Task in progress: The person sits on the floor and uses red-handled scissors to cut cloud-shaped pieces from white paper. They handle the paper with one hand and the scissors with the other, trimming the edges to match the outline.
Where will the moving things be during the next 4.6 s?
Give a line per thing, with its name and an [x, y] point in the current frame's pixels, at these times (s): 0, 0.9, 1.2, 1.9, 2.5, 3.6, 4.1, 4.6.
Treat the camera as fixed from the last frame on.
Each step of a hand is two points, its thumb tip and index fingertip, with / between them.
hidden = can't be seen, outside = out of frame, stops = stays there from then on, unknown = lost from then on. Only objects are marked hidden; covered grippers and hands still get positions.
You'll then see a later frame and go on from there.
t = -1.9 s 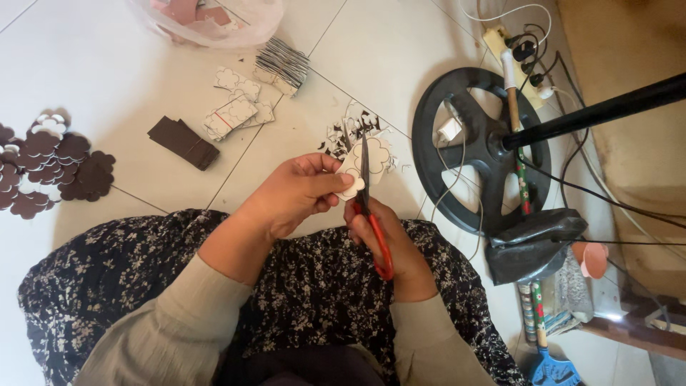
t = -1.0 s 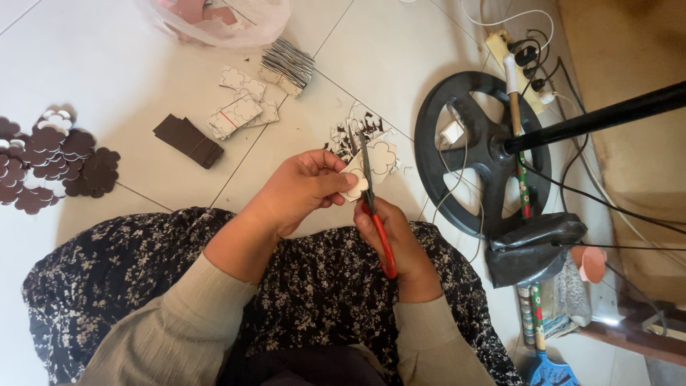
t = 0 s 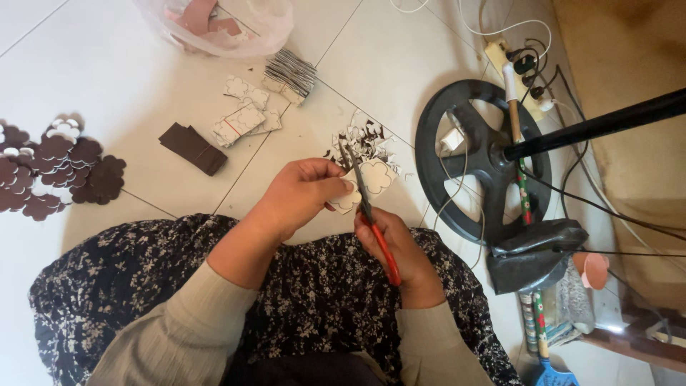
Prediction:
white cloud-shaped paper piece: [345, 194] [337, 173] [337, 176] [341, 173] [339, 172] [346, 166] stops
left hand: [347, 184]/[347, 185] [345, 165]/[348, 170] [350, 165]/[352, 168] [350, 170]/[354, 168] [348, 173]/[351, 175] [354, 183]/[353, 177] [352, 177]/[353, 181] [351, 179]/[350, 185]
right hand: [357, 228]/[357, 233] [347, 216]/[343, 220] [346, 218]/[343, 221] [353, 213]/[347, 223] stops

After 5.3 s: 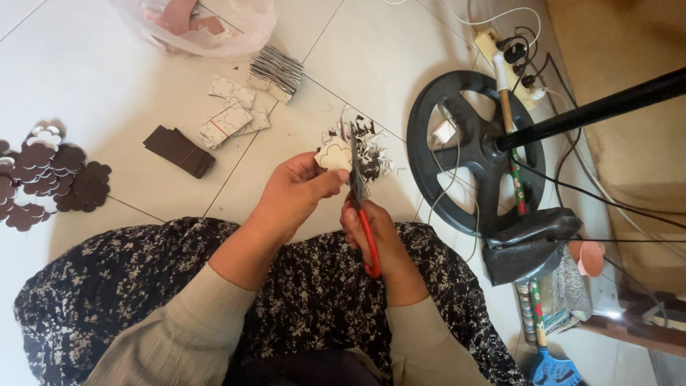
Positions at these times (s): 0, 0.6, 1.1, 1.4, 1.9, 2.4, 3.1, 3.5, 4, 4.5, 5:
white cloud-shaped paper piece: [334, 157] [333, 161] [330, 167] [330, 167] [328, 171] [343, 178] [348, 178] [353, 186] [349, 185] [347, 186] [337, 187]
left hand: [344, 174]/[342, 172] [338, 172]/[340, 178] [334, 177]/[333, 179] [332, 178]/[328, 185] [334, 176]/[332, 171] [344, 180]/[342, 173] [347, 180]/[344, 172] [353, 185]/[347, 181] [349, 182]/[345, 177] [348, 177]/[349, 181] [340, 182]/[342, 182]
right hand: [347, 208]/[340, 217] [346, 212]/[340, 220] [347, 219]/[345, 230] [346, 221]/[345, 230] [346, 221]/[344, 231] [361, 224]/[346, 232] [361, 220]/[349, 228] [363, 218]/[346, 216] [359, 217]/[353, 226] [353, 217]/[349, 227] [349, 223]/[350, 231]

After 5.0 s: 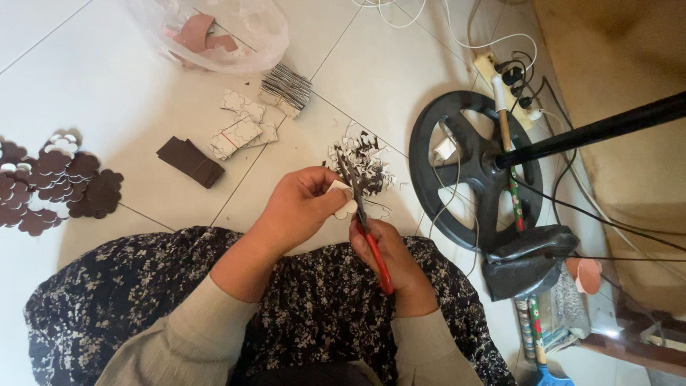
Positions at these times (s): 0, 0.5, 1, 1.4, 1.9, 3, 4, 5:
white cloud-shaped paper piece: [342, 199] [339, 198] [344, 183] [341, 182] [338, 183] [331, 185] stops
right hand: [353, 235]/[353, 243] [352, 238]/[353, 243] [355, 223]/[350, 230] [354, 225]/[347, 230] [349, 225]/[345, 232] [343, 225]/[344, 237] [342, 223]/[342, 236] [337, 236]/[342, 242]

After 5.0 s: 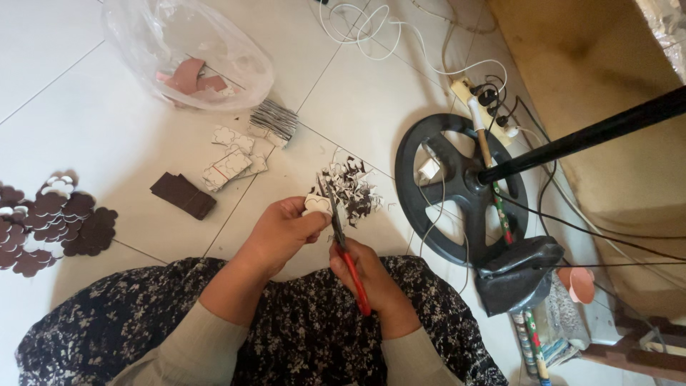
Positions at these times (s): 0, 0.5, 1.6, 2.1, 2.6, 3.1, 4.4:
white cloud-shaped paper piece: [318, 209] [323, 203] [321, 210] [319, 216] [316, 219] [315, 218] [337, 218]
left hand: [327, 215]/[327, 219] [327, 212]/[327, 213] [328, 218]/[328, 224] [324, 222]/[325, 226] [320, 226]/[321, 232] [317, 224]/[319, 230] [336, 221]/[331, 220]
right hand: [328, 259]/[334, 265] [333, 249]/[337, 257] [333, 261]/[338, 263] [334, 265]/[338, 269] [331, 273]/[338, 273] [331, 270]/[337, 274] [348, 263]/[334, 256]

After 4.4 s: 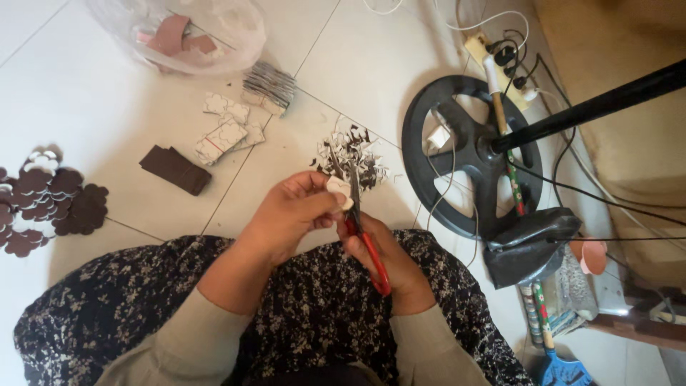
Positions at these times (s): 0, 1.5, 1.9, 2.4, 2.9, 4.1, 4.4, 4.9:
left hand: [339, 196]/[333, 194] [349, 195]/[348, 195] [341, 196]/[341, 196] [338, 196]/[338, 197] [340, 194]/[342, 194] [339, 188]/[338, 185] stops
right hand: [352, 240]/[338, 231] [352, 233]/[349, 235] [348, 239]/[349, 241] [347, 246]/[351, 245] [349, 241]/[346, 245] [343, 228]/[346, 233] stops

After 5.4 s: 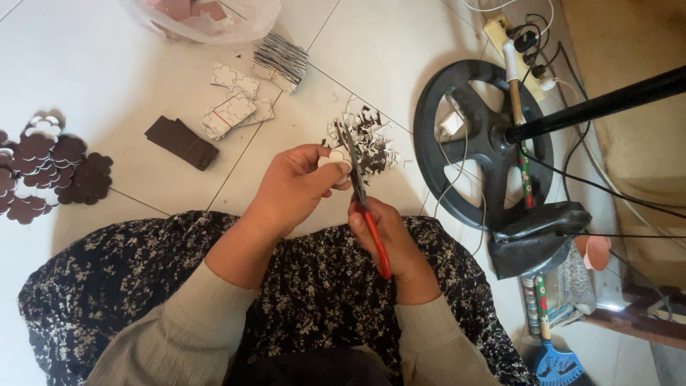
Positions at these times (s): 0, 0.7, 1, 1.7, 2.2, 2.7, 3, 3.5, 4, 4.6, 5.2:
white cloud-shaped paper piece: [337, 165] [339, 159] [338, 161] [330, 166] [339, 160] [337, 161] [332, 165] [336, 164] [345, 173] [343, 173] [353, 184]
left hand: [344, 166]/[341, 168] [348, 161]/[351, 166] [346, 167]/[351, 166] [339, 169]/[338, 175] [346, 170]/[352, 168] [343, 171]/[346, 174] [338, 177]/[338, 180] [341, 169]/[337, 164] [349, 177]/[345, 175] [347, 176]/[343, 165] [354, 182]/[352, 181]
right hand: [351, 214]/[350, 224] [352, 206]/[347, 219] [351, 209]/[345, 218] [349, 217]/[350, 225] [352, 210]/[348, 223] [353, 215]/[350, 222] [351, 222]/[352, 228] [356, 219]/[354, 229] [367, 222]/[357, 231] [359, 220]/[358, 230] [369, 221]/[342, 217]

